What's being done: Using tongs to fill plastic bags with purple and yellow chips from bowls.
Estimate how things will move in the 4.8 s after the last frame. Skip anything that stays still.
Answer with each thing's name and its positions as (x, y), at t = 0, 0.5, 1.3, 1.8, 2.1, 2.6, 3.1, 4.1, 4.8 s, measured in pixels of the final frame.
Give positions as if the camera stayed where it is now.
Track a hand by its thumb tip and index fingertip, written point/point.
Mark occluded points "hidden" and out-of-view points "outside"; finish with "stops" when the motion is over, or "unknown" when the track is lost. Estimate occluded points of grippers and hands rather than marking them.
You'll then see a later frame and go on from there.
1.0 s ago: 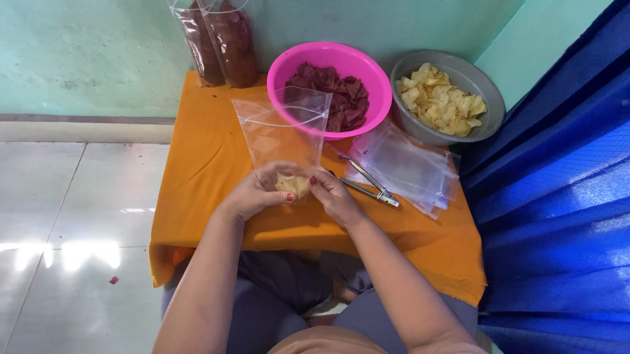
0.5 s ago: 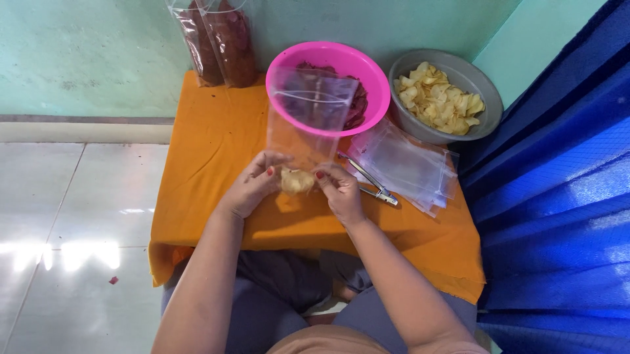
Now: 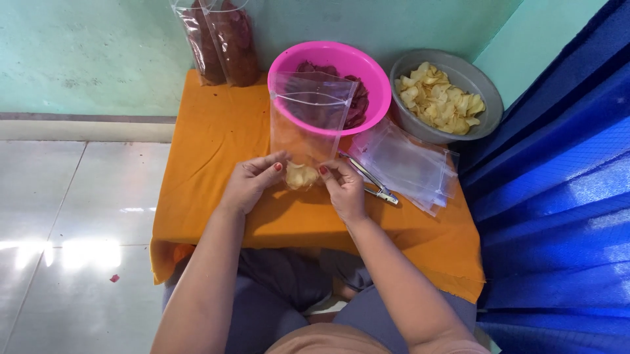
clear zip bag with a few yellow chips: (308, 130) (305, 127) (305, 148) (287, 145) (291, 144) (294, 142) (291, 133) (247, 124) (240, 131)
metal tongs: (369, 181) (369, 181) (369, 181) (369, 181) (369, 181) (360, 175) (353, 180) (336, 194) (337, 198)
left hand: (281, 165)/(284, 153) (277, 165)/(278, 162) (279, 167)/(280, 148) (261, 154)/(265, 138) (292, 175)/(259, 129) (312, 196)/(255, 127) (297, 186)/(247, 126) (262, 177)/(262, 129) (248, 168)/(249, 140)
right hand: (319, 170)/(317, 169) (322, 168)/(319, 168) (319, 173)/(319, 167) (314, 176)/(315, 161) (313, 176)/(314, 167) (359, 197)/(373, 166) (369, 205)/(375, 179) (359, 224)/(360, 191) (361, 227)/(359, 195)

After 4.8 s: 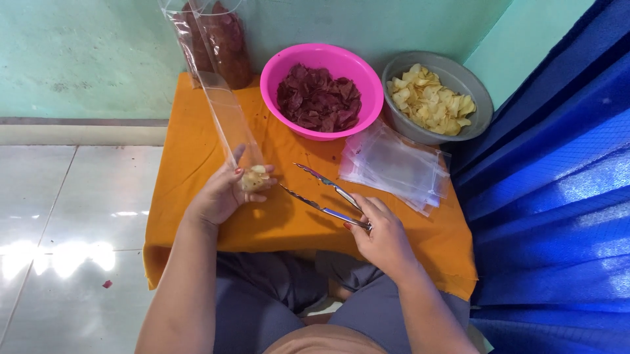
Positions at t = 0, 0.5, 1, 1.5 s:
clear zip bag with a few yellow chips: (232, 133) (220, 133) (221, 104) (258, 115)
metal tongs: (329, 198) (332, 199) (393, 148) (447, 109)
left hand: (240, 169)/(241, 142) (217, 143)/(247, 152) (277, 159)/(216, 117) (287, 168)/(236, 114)
right hand: (353, 227)/(351, 195) (354, 226)/(351, 194) (403, 184)/(413, 159) (461, 132)/(473, 120)

